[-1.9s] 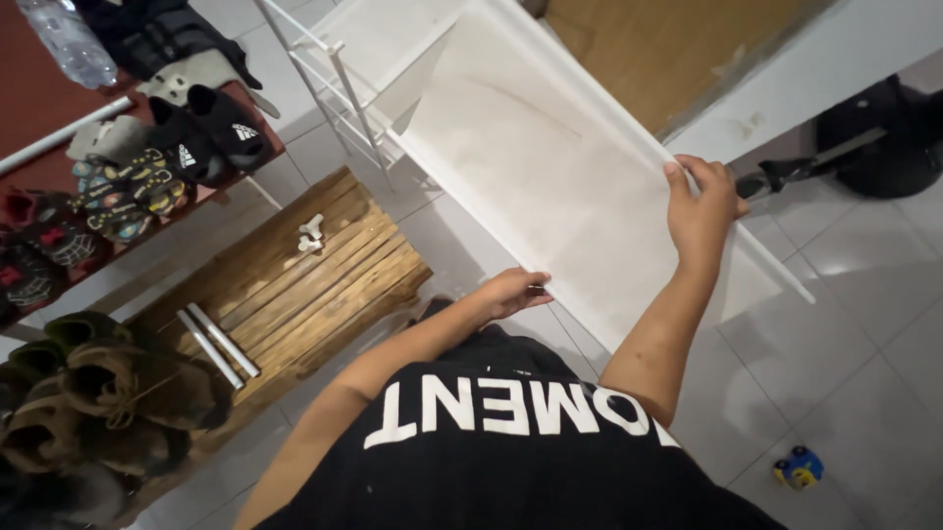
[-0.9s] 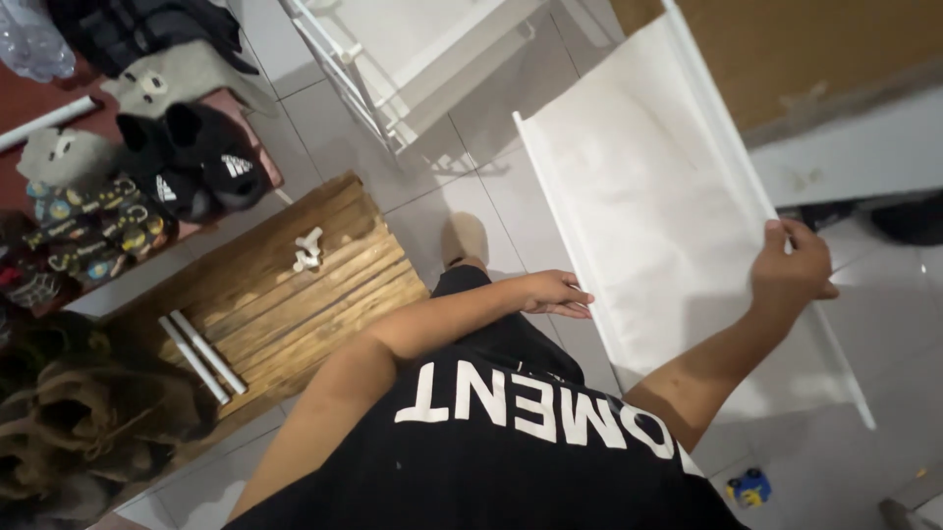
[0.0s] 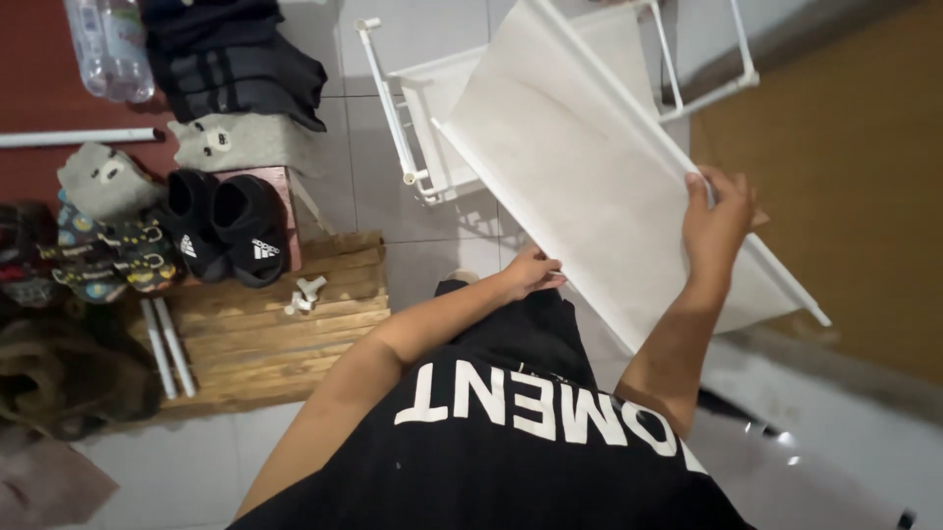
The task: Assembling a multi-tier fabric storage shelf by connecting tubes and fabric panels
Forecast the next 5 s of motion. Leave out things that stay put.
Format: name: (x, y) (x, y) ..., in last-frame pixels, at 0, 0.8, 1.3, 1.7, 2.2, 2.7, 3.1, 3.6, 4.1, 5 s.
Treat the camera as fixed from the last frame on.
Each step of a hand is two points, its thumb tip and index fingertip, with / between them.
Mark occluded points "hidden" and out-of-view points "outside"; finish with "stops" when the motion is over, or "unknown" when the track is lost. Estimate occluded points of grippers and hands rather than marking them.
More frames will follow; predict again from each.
white fabric panel with two tubes: (604, 184) (552, 96) (563, 84) (566, 104) (564, 105) (564, 112) (562, 111) (569, 105) (573, 87) (582, 65)
white tube and fabric shelf frame: (530, 96) (530, 96) (530, 96) (599, 85) (586, 93) (582, 97) (580, 97) (582, 96) (582, 96) (606, 76)
left hand: (561, 263)/(558, 256) (588, 158)/(572, 162) (511, 113)/(512, 114) (403, 49)/(403, 30) (416, 44)/(426, 35) (426, 54)/(435, 46) (425, 54)/(436, 47) (438, 59)/(440, 49) (453, 53)/(444, 47) (458, 45)/(440, 44)
right hand: (692, 174)/(693, 169) (639, 26)/(637, 24) (616, 27)/(614, 24) (626, 46)/(619, 47) (629, 58)/(623, 60) (633, 68)/(628, 68) (634, 70)/(629, 68) (633, 51)/(629, 47) (629, 22)/(626, 22) (621, 16)/(616, 12)

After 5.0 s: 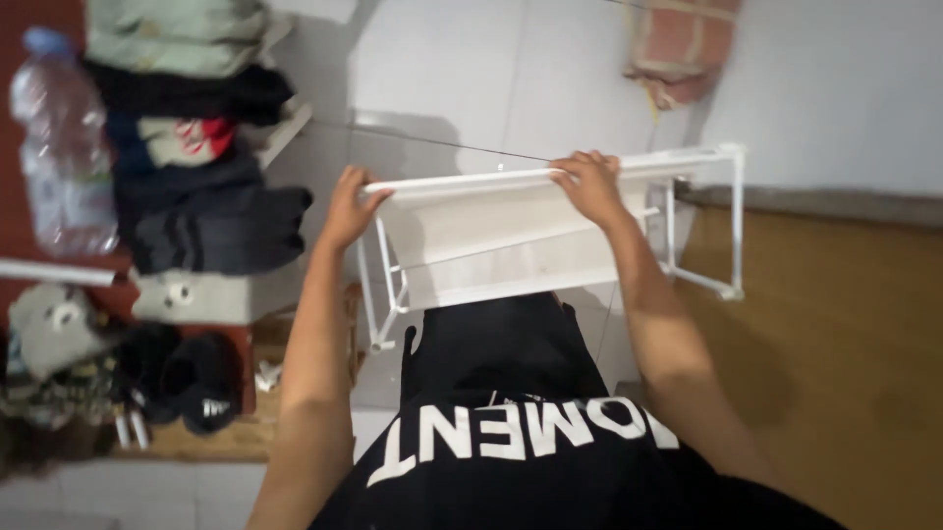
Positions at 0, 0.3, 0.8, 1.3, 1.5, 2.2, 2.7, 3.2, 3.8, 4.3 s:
white fabric panel with two tubes: (516, 211) (525, 206) (549, 198) (546, 195) (553, 194) (548, 188) (546, 192) (541, 194) (530, 197) (531, 198)
white tube and fabric shelf frame: (528, 243) (540, 243) (545, 233) (553, 230) (561, 228) (554, 225) stops
left hand: (395, 191)/(378, 188) (395, 186)/(382, 183) (545, 136)/(543, 117) (719, 144)/(722, 116) (720, 136)/(724, 118) (715, 133)/(721, 120) (710, 127)/(726, 120) (701, 130)/(719, 121) (696, 145)/(702, 135) (696, 142)/(697, 134)
right hand: (553, 173)/(550, 166) (617, 169)/(618, 150) (742, 153)/(756, 126) (732, 126)/(733, 110) (738, 121)/(736, 110) (744, 118)/(740, 105) (752, 115)/(744, 106) (748, 120)/(739, 110) (733, 125)/(728, 111) (731, 125)/(727, 110)

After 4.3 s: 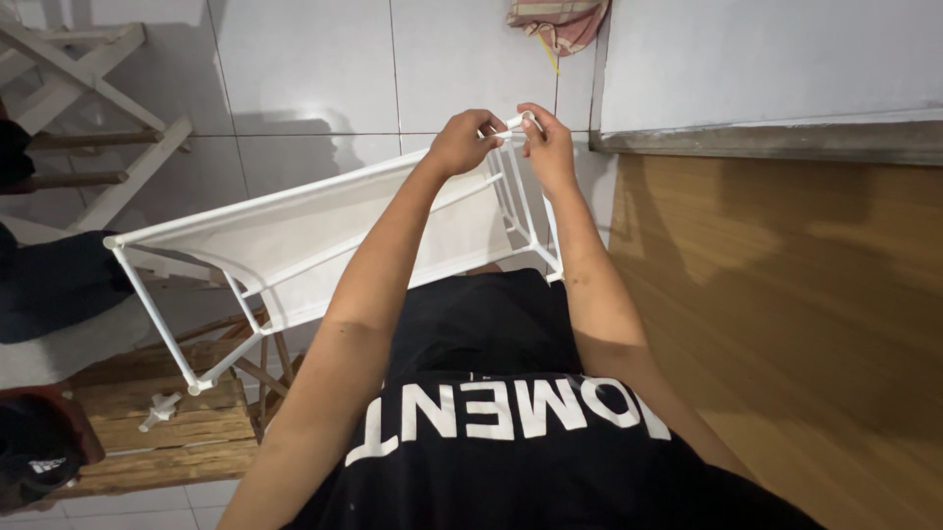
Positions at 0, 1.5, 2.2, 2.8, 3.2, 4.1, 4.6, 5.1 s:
white fabric panel with two tubes: (348, 221) (345, 222) (345, 223) (345, 221) (355, 220) (385, 215) (402, 229) (410, 225)
white tube and fabric shelf frame: (371, 252) (368, 254) (368, 255) (363, 257) (374, 258) (401, 249) (412, 260) (391, 279)
left hand: (502, 140)/(504, 131) (495, 139)/(499, 129) (496, 138)/(496, 129) (297, 160)/(286, 147) (134, 225)/(137, 219) (190, 211)/(213, 214) (202, 255)/(199, 244) (237, 388)/(243, 382)
right hand: (526, 119)/(518, 105) (522, 124)/(514, 109) (517, 126)/(511, 110) (519, 136)/(515, 122) (560, 141)/(551, 135) (584, 117)/(571, 118) (530, 197)/(553, 188) (442, 235)/(466, 242)

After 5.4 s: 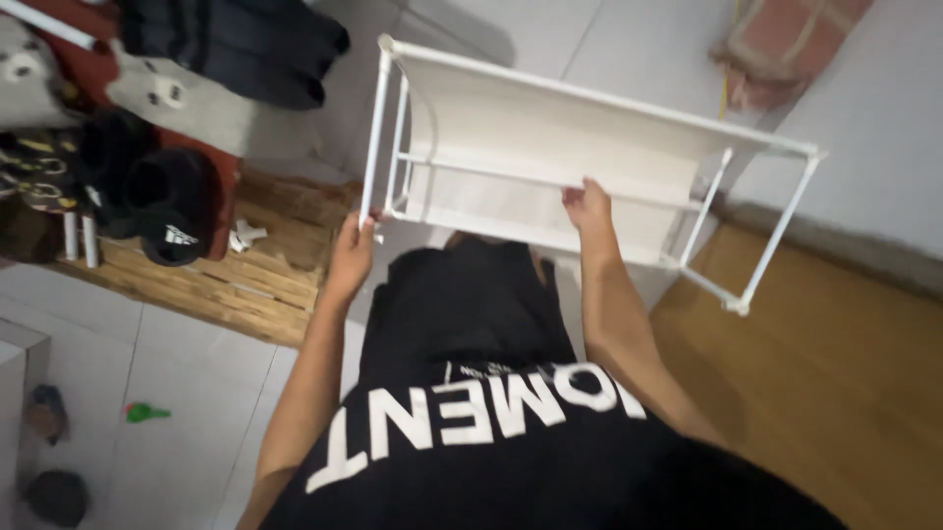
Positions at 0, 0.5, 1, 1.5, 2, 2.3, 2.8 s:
white fabric panel with two tubes: (548, 135) (529, 110) (527, 93) (522, 95) (524, 97) (517, 96) (529, 97)
white tube and fabric shelf frame: (548, 180) (523, 149) (514, 129) (504, 130) (497, 130) (495, 128) (529, 116)
left hand: (372, 217)/(380, 214) (339, 149)/(348, 161) (337, 119)/(349, 133) (332, 114)/(344, 135) (323, 113)/(334, 135) (324, 115)/(333, 138) (337, 118)/(343, 122)
right hand: (584, 176)/(579, 183) (578, 180)/(566, 190) (584, 157)/(576, 161) (585, 152)/(577, 156) (573, 167)/(570, 170) (562, 171)/(559, 175) (580, 176)/(579, 182)

